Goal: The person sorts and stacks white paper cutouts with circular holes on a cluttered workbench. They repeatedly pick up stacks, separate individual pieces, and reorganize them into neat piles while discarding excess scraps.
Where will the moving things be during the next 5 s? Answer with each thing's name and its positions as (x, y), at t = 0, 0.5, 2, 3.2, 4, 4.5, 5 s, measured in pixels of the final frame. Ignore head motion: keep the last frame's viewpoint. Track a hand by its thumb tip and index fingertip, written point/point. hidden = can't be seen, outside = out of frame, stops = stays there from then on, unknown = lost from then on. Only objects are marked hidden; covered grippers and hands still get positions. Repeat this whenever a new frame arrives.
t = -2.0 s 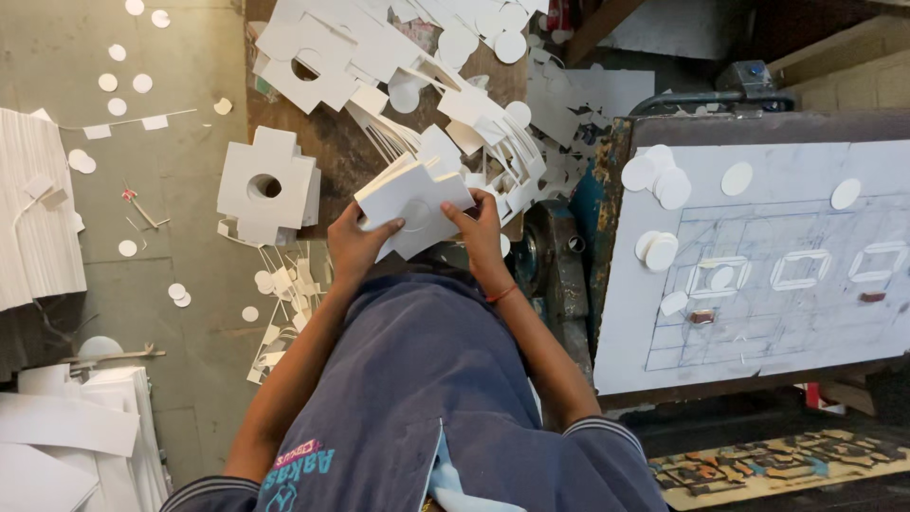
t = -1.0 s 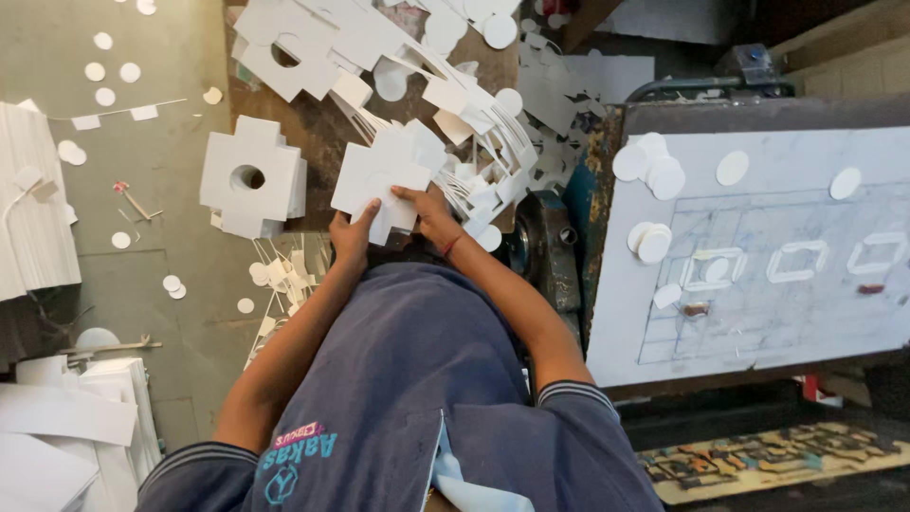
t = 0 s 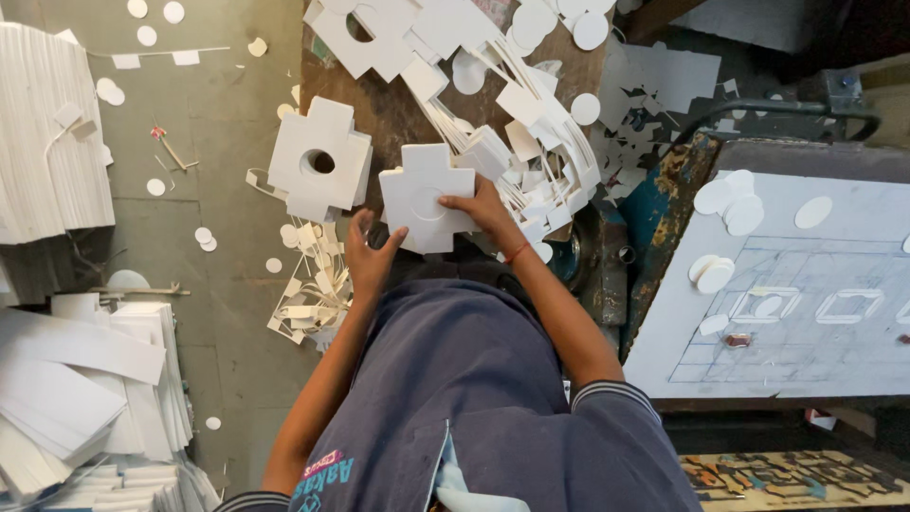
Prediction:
stack of white cross-shaped cutouts: (427, 198) (613, 127) (617, 141) (309, 146) stops
stack of white cross-shaped cutouts: hidden (420, 192) (420, 192) (420, 192) (425, 188) (416, 168) (439, 173)
left hand: (407, 225)/(370, 206) (590, 139)/(576, 115) (570, 91)/(595, 118) (382, 233)/(366, 216) (405, 202)/(396, 169) (402, 171)/(379, 148) (432, 188)/(414, 162)
right hand: (438, 198)/(443, 177) (606, 143)/(662, 134) (648, 158)/(645, 136) (446, 192)/(457, 184) (453, 193)/(453, 170) (440, 166)/(442, 148) (445, 181)/(463, 157)

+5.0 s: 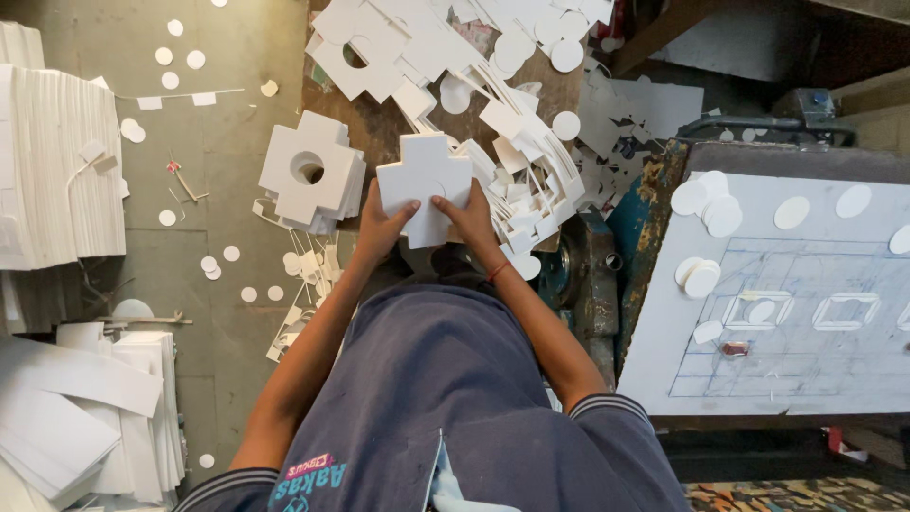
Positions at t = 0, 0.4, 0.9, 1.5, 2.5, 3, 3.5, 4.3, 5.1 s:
stack of white cross-shaped cutouts: (425, 188) (414, 206) (450, 184) (479, 158) (456, 155) (449, 182) (427, 196) (310, 166) (307, 166)
small stack of white paper discs: hidden hidden hidden hidden hidden hidden (372, 237) (430, 181) (430, 181)
left hand: (417, 200)/(402, 177) (410, 205)/(400, 192) (435, 197)/(422, 187) (476, 155)/(458, 132) (448, 165)/(422, 143) (412, 201)/(424, 161) (373, 238)/(364, 230) (281, 149)/(300, 148) (352, 37)/(329, 28)
right hand: (429, 192)/(448, 173) (430, 205)/(434, 187) (445, 187)/(474, 171) (473, 148)/(504, 135) (466, 168)/(493, 147) (455, 182)/(470, 160) (431, 200)/(440, 182) (352, 160)/(355, 173) (416, 163)/(420, 163)

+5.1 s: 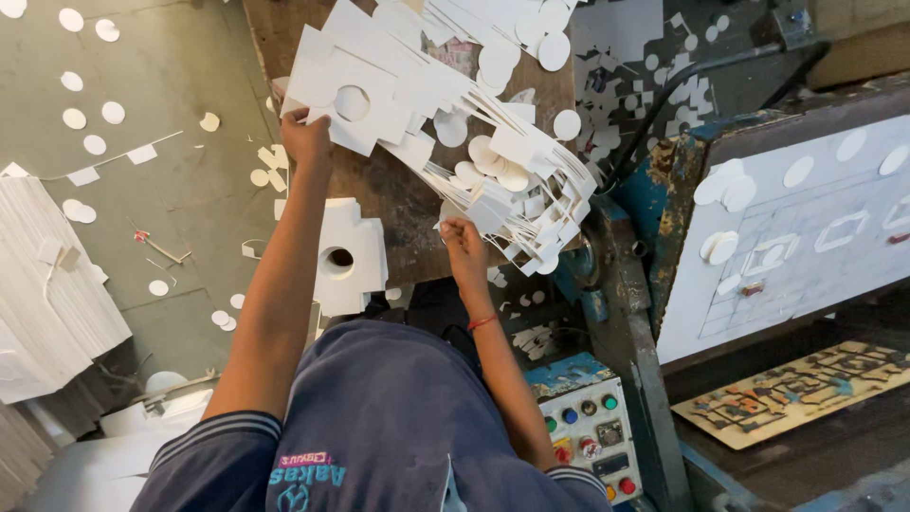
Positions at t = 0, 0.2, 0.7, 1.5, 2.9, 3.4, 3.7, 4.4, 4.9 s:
stack of white die-cut sheets: (353, 97) (366, 82) (371, 67) (382, 112) (411, 195) (520, 209) (533, 232) (516, 239) (514, 233)
bundle of white paper trim scraps: (523, 192) (523, 192) (523, 192) (531, 203) (518, 245) hidden hidden hidden hidden
left hand: (333, 101)/(303, 94) (355, 98)/(321, 79) (378, 78)/(325, 85) (352, 95)/(350, 90) (383, 206)/(387, 184) (495, 208)/(465, 179) (511, 224)/(486, 203) (509, 209)/(491, 204) (508, 214)/(490, 206)
right hand: (442, 219)/(442, 214) (455, 181)/(458, 176) (381, 48)/(419, 21) (395, 92)/(414, 74) (642, 133)/(701, 111) (546, 225)/(550, 188) (569, 231)/(589, 224) (534, 229)/(544, 238) (521, 228)/(544, 212)

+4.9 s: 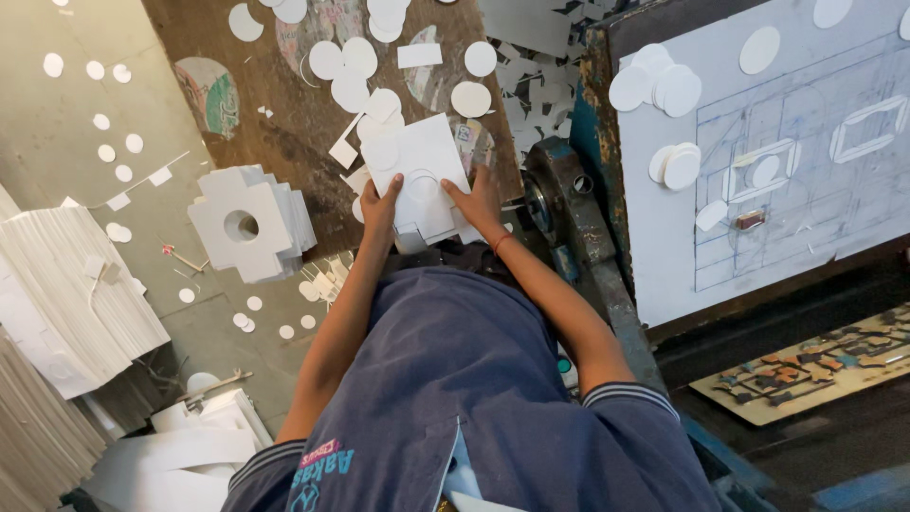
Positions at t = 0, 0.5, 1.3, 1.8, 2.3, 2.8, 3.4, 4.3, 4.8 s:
stack of white die-cut sheets: (421, 179) (401, 159) (388, 154) (384, 134) (384, 151) (352, 217) (334, 171) (413, 176) (414, 181)
bundle of white paper trim scraps: hidden hidden hidden hidden hidden (481, 189) (450, 161) (485, 167) (489, 177)
left hand: (403, 157)/(395, 154) (385, 149)/(364, 128) (386, 157)/(359, 140) (376, 134)/(355, 120) (378, 156)/(364, 141) (338, 231)/(337, 200) (327, 189)/(329, 174) (405, 188)/(392, 167) (404, 195)/(394, 177)
right hand: (427, 172)/(458, 154) (414, 170)/(442, 139) (407, 159)/(422, 136) (415, 182)/(432, 147) (435, 238)/(445, 196) (527, 136)/(511, 119) (497, 174)/(492, 120) (474, 204)/(478, 200) (475, 200)/(487, 182)

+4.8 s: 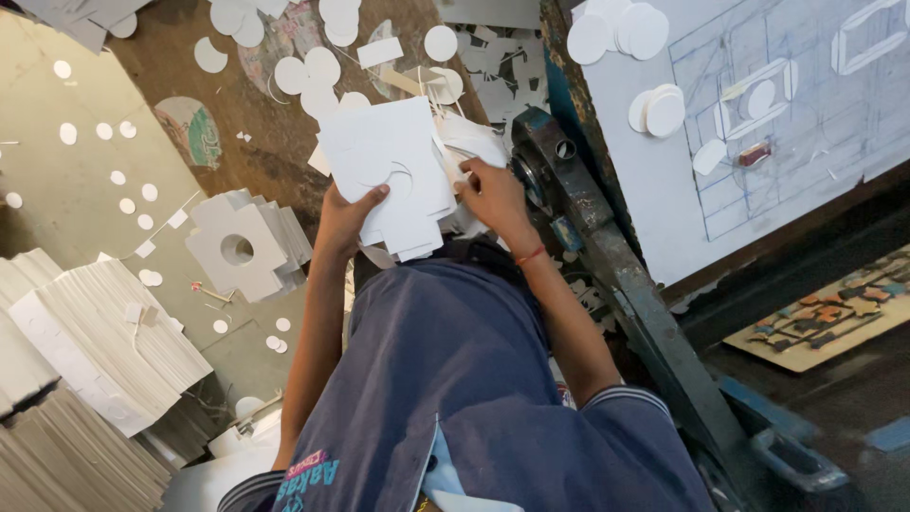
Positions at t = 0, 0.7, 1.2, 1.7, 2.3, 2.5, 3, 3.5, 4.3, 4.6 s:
stack of white die-cut sheets: (392, 175) (414, 175) (417, 178) (563, 240) (519, 226) (503, 233) (483, 239) (476, 241) (571, 231) (577, 206)
bundle of white paper trim scraps: (466, 156) (481, 156) (484, 160) (462, 202) (468, 192) (463, 171) (463, 177) (434, 140) (412, 217) (430, 224)
left hand: (384, 190)/(373, 174) (393, 185)/(382, 172) (363, 187)/(381, 199) (417, 238)/(419, 227) (417, 244)/(391, 202) (454, 214)/(416, 172) (489, 201)/(470, 184) (454, 158)/(458, 158) (384, 237)/(386, 229) (369, 302)/(367, 294)
right hand: (456, 183)/(467, 163) (440, 181)/(431, 180) (451, 182)/(433, 183) (565, 229)/(553, 194) (548, 233)/(543, 204) (530, 228)/(530, 201) (505, 233)/(501, 212) (511, 247)/(513, 221) (601, 231)/(619, 213) (603, 207)/(627, 196)

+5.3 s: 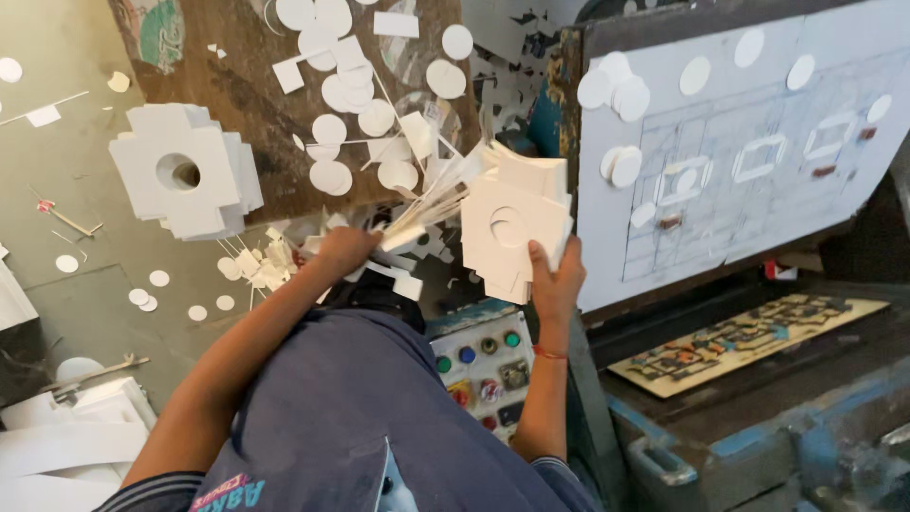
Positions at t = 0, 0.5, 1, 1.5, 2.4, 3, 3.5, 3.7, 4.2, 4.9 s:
stack of white die-cut sheets: (512, 228) (499, 287) (509, 291) (305, 329) (75, 394) (17, 366) outside outside outside outside
bundle of white paper trim scraps: (412, 220) (400, 248) (333, 292) (105, 303) stops
left hand: (374, 247)/(374, 244) (347, 294)/(350, 289) (243, 347)/(246, 346) (254, 409)/(233, 393) (40, 408)/(14, 415) outside outside outside outside outside
right hand: (532, 244)/(551, 240) (521, 310)/(535, 297) (531, 311)/(543, 298) (340, 339)/(342, 310) (94, 376)/(80, 349) outside outside outside outside outside

